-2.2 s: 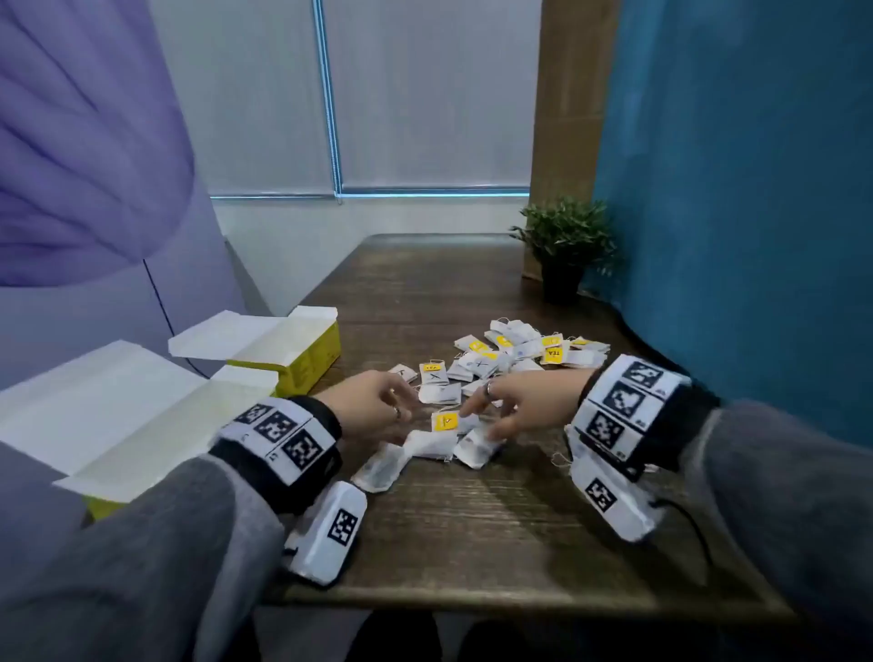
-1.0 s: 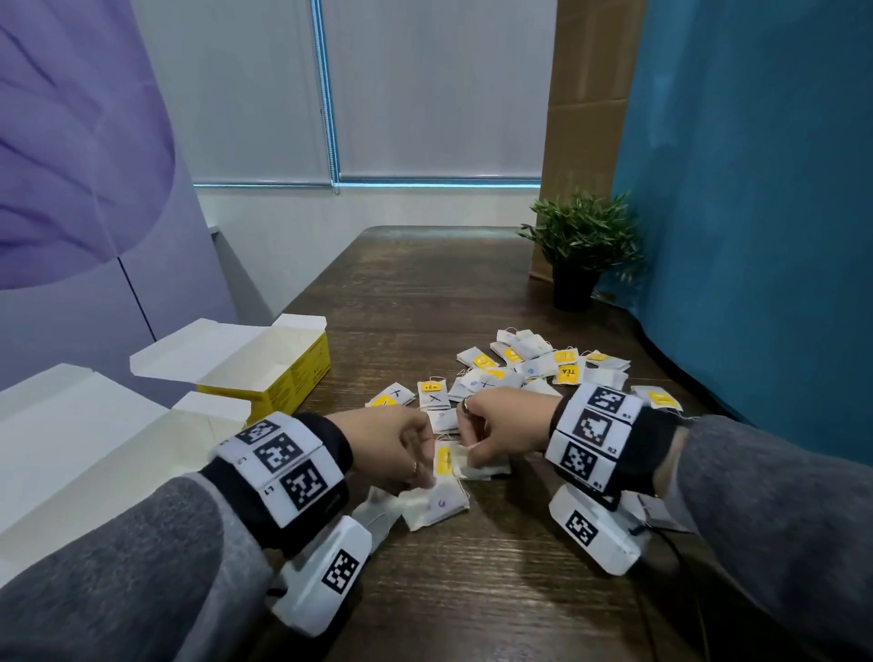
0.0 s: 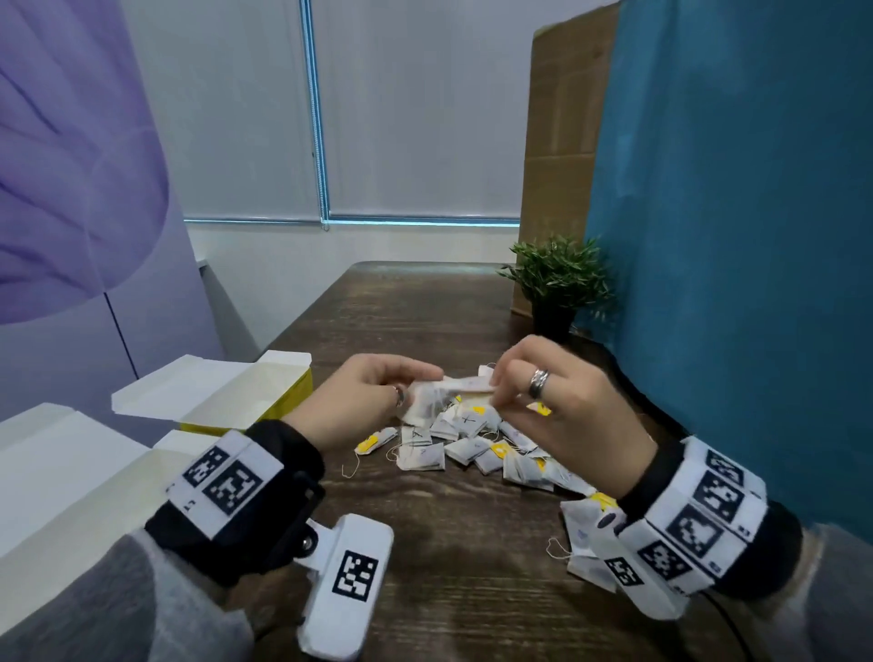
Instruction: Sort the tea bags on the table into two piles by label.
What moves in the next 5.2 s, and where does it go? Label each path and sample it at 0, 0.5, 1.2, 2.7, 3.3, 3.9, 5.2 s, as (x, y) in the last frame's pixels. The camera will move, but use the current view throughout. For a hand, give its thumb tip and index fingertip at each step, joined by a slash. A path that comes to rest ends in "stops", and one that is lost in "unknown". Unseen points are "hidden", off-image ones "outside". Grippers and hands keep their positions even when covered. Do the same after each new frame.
small bunch of white tea bags: (423, 403) (407, 386) (332, 382) (430, 452) (412, 421) (416, 404) (471, 393)
small bunch of white tea bags: (471, 385) (485, 417) hidden (453, 410) (507, 370) (550, 356) (515, 399)
left hand: (410, 406)/(448, 387) (418, 403)/(422, 351) (321, 400)/(326, 347) (430, 464)/(433, 436) (419, 421)/(420, 398) (421, 397)/(435, 379) (490, 384)/(484, 397)
right hand: (496, 388)/(502, 398) (479, 413)/(499, 399) (363, 449)/(364, 446) (449, 419)/(448, 407) (495, 372)/(497, 358) (533, 343)/(538, 335) (493, 379)/(487, 366)

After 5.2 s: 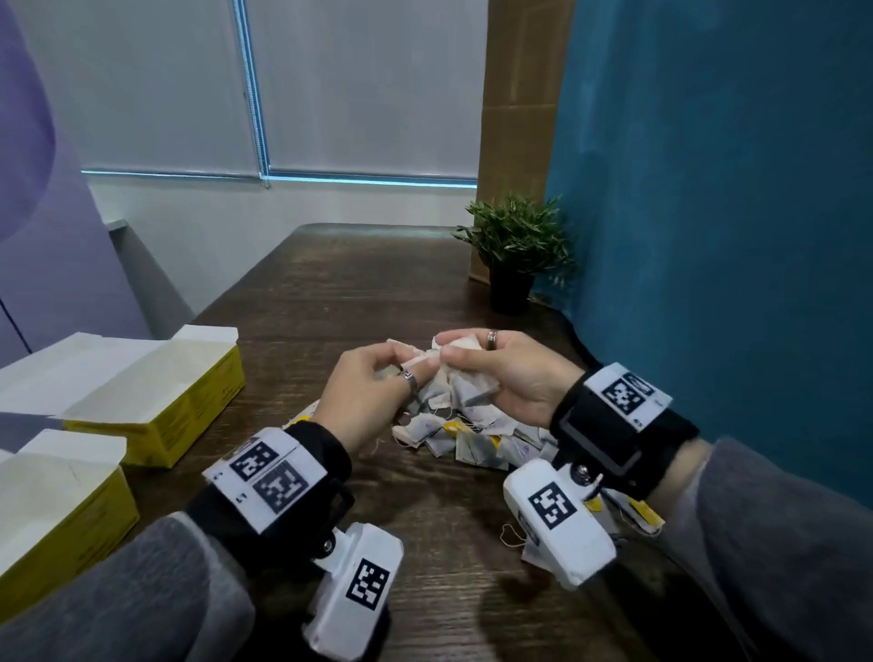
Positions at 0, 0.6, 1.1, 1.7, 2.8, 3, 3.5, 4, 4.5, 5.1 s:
small bunch of white tea bags: (413, 371) (388, 397) (416, 426) (399, 385) (385, 370) (376, 384) (381, 315) (458, 340) (437, 416) (418, 366)
small bunch of white tea bags: (464, 375) (485, 365) (502, 370) (494, 363) (439, 352) (427, 360) (538, 316) (519, 340) (486, 398) (595, 383)
heap of yellow-tagged tea bags: (480, 434) (480, 434) (480, 434) (480, 434) (480, 434) (480, 434) (480, 434) (480, 434) (497, 466) (501, 496)
left hand: (436, 359)/(430, 373) (395, 399)/(403, 357) (425, 436)/(420, 401) (401, 394)/(399, 386) (401, 342)/(428, 351) (399, 349)/(418, 356) (373, 313)/(389, 315) (451, 339)/(448, 341) (423, 416)/(434, 423) (405, 353)/(423, 344)
right hand: (440, 353)/(432, 339) (477, 344)/(473, 346) (483, 376)/(490, 380) (476, 374)/(483, 375) (419, 357)/(424, 346) (408, 367)/(417, 358) (523, 313)/(533, 333) (505, 341)/(513, 356) (467, 414)/(474, 421) (569, 363)/(593, 379)

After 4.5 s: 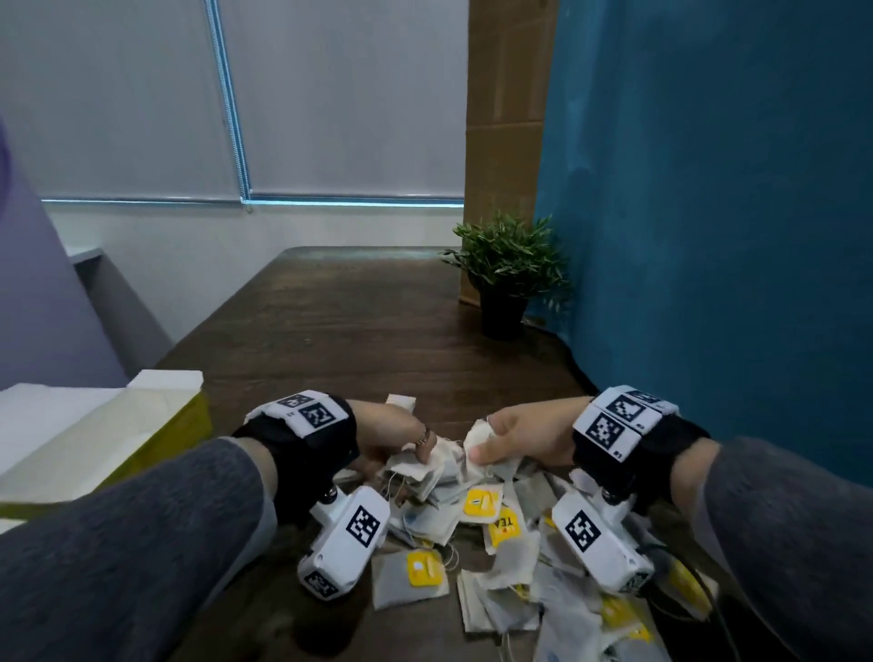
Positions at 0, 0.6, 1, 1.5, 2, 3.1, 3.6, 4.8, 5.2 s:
small bunch of white tea bags: (430, 464) (407, 406) (406, 428) (334, 383) (314, 399) stops
small bunch of white tea bags: (484, 446) (602, 424) (571, 425) (543, 399) hidden hidden hidden hidden hidden
tea bag with yellow tag and X mark: (279, 484) (279, 484) (279, 484) (279, 484) (279, 484) (319, 401) (324, 391) (281, 420) (301, 408)
tea bag with yellow tag and round mark: hidden hidden hidden (405, 447) (405, 447) (430, 377) (450, 394) (391, 401) (286, 403)
heap of yellow-tagged tea bags: (498, 525) (506, 566) stops
left hand: (413, 467)/(426, 473) (393, 392)/(413, 381) (391, 411)/(416, 392) (314, 378)/(334, 352) (294, 361)/(310, 357) (317, 374)/(313, 374) (327, 391)/(317, 364) (282, 424)/(295, 395) (300, 412)/(303, 369)
right hand: (463, 469)/(470, 470) (573, 401)/(599, 419) (536, 428)/(560, 430) (530, 386)/(536, 384) (425, 395)/(416, 380) (446, 391)/(430, 384) (449, 405)/(446, 369) (365, 390)/(360, 386) (272, 381)/(281, 388)

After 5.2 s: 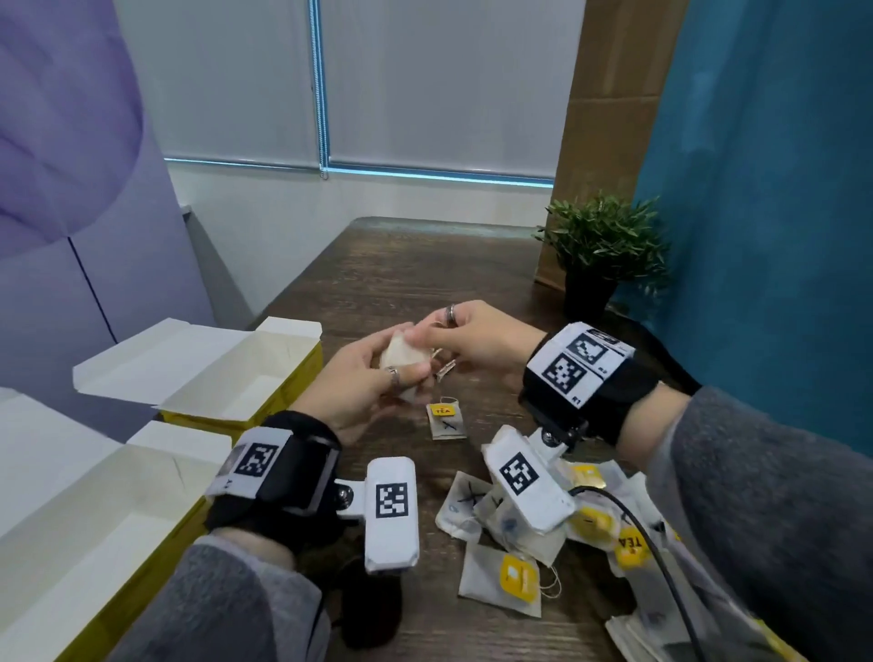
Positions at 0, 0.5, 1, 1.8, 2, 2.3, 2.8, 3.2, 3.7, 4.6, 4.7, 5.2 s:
tea bag with yellow tag and X mark: (427, 364) (447, 354) (467, 344) (480, 383) (489, 375) (508, 356) (539, 369) (643, 371) hidden hidden hidden hidden
tea bag with yellow tag and round mark: (405, 359) (387, 359) (398, 351) (416, 370) (438, 381) (442, 370) (467, 379) (518, 419) (503, 412) (511, 400) (479, 373) (435, 414)
tea bag with TEA tag and X mark: (445, 419) (445, 419) (445, 419) (460, 359) (458, 356) (465, 352) (509, 359) (612, 359) (597, 453) (638, 391) (610, 422) (516, 549)
left hand: (431, 367)/(425, 329) (408, 363)/(412, 310) (401, 357)/(400, 322) (400, 376)/(424, 352) (459, 365)/(475, 349) (472, 379)/(470, 346) (501, 391)/(510, 353) (521, 422)/(530, 401) (509, 416)/(496, 412) (507, 400)/(518, 382) (474, 373)/(487, 352) (428, 416)/(433, 416)
right hand: (404, 336)/(413, 344) (403, 335)/(411, 316) (462, 343)/(455, 336) (459, 383)/(464, 360) (458, 372)/(460, 352) (485, 350)/(491, 343) (521, 355)/(528, 355) (616, 352)/(597, 341) (571, 414)/(580, 427) (625, 356)/(620, 368) (587, 376)/(586, 399) (517, 550)/(505, 490)

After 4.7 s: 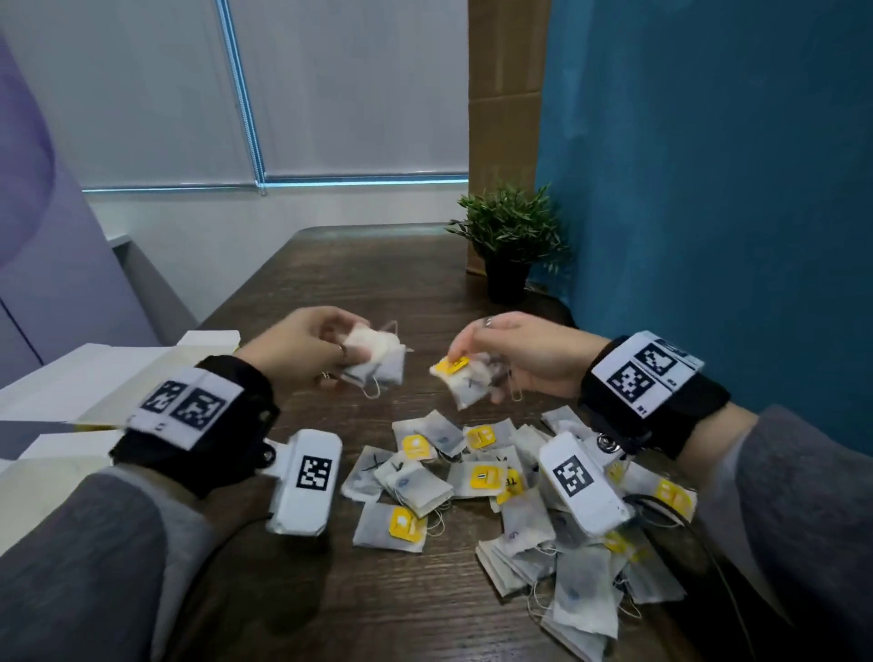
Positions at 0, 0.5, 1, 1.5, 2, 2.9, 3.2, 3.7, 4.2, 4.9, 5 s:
tea bag with yellow tag and round mark: (374, 355) (338, 397) (304, 371) (299, 370) (345, 347) (344, 374) hidden hidden hidden hidden hidden
tea bag with TEA tag and X mark: (462, 378) (406, 500) (383, 471) (359, 407) (498, 309) (536, 344) stops
tea bag with yellow tag: (390, 527) (390, 527) (390, 527) (390, 527) (390, 527) (390, 527) (390, 527) (383, 497) (328, 360) (380, 342) (381, 347)
tea bag with yellow tag and blue mark: hidden hidden hidden (442, 431) (442, 431) (442, 431) (442, 431) (428, 426) (434, 289) (429, 347) (442, 332)
left hand: (365, 355)/(372, 335) (327, 398)/(331, 397) (289, 375)/(297, 371) (288, 369)/(292, 365) (334, 347)/(339, 328) (314, 326)/(324, 302) (382, 438)/(401, 428) (402, 501)/(394, 478) (333, 320)/(368, 344) (392, 335)/(403, 323) (387, 344)/(392, 326)
right hand: (457, 344)/(452, 363) (410, 502)/(407, 455) (380, 476)/(378, 453) (359, 412)/(360, 383) (488, 313)/(493, 300) (517, 337)/(519, 306) (436, 388)/(424, 371) (424, 438)/(417, 410) (424, 300)/(430, 287) (410, 331)/(402, 321) (422, 325)/(424, 315)

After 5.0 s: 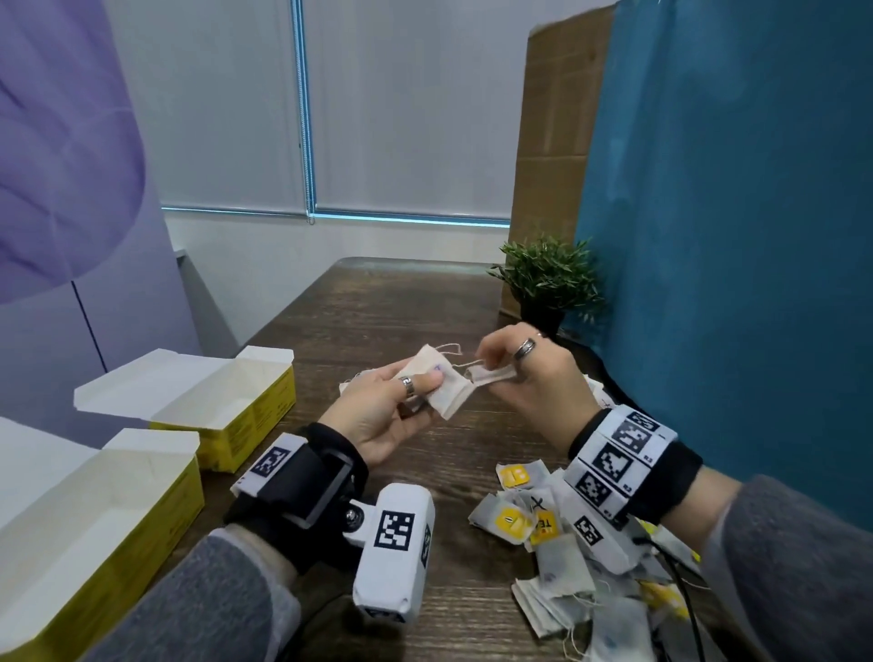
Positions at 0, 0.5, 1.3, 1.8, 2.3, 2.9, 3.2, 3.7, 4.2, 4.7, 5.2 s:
tea bag with yellow tag: (435, 379) (416, 395) (412, 412) (400, 418) (432, 432) (428, 440) (428, 437) (466, 462) (570, 555) (490, 457) (413, 382)
tea bag with yellow tag and blue mark: (492, 371) (473, 371) (506, 492) (484, 499) (473, 423) (519, 434) (544, 511) (569, 406) (600, 437) (557, 485) (572, 375)
left hand: (439, 377)/(446, 361) (406, 395)/(417, 382) (426, 413)/(422, 382) (412, 425)/(414, 390) (439, 398)/(461, 414) (438, 443)/(456, 413) (440, 445)/(446, 396) (476, 470)/(480, 446) (580, 583)/(575, 554) (499, 464)/(492, 447) (410, 379)/(410, 352)
right hand: (475, 363)/(479, 354) (482, 356)/(484, 348) (506, 503)/(473, 444) (489, 509)/(475, 485) (493, 407)/(475, 413) (517, 444)/(510, 433) (534, 520)/(525, 489) (562, 428)/(543, 388) (599, 461)/(574, 428) (559, 503)/(536, 468) (578, 382)/(572, 376)

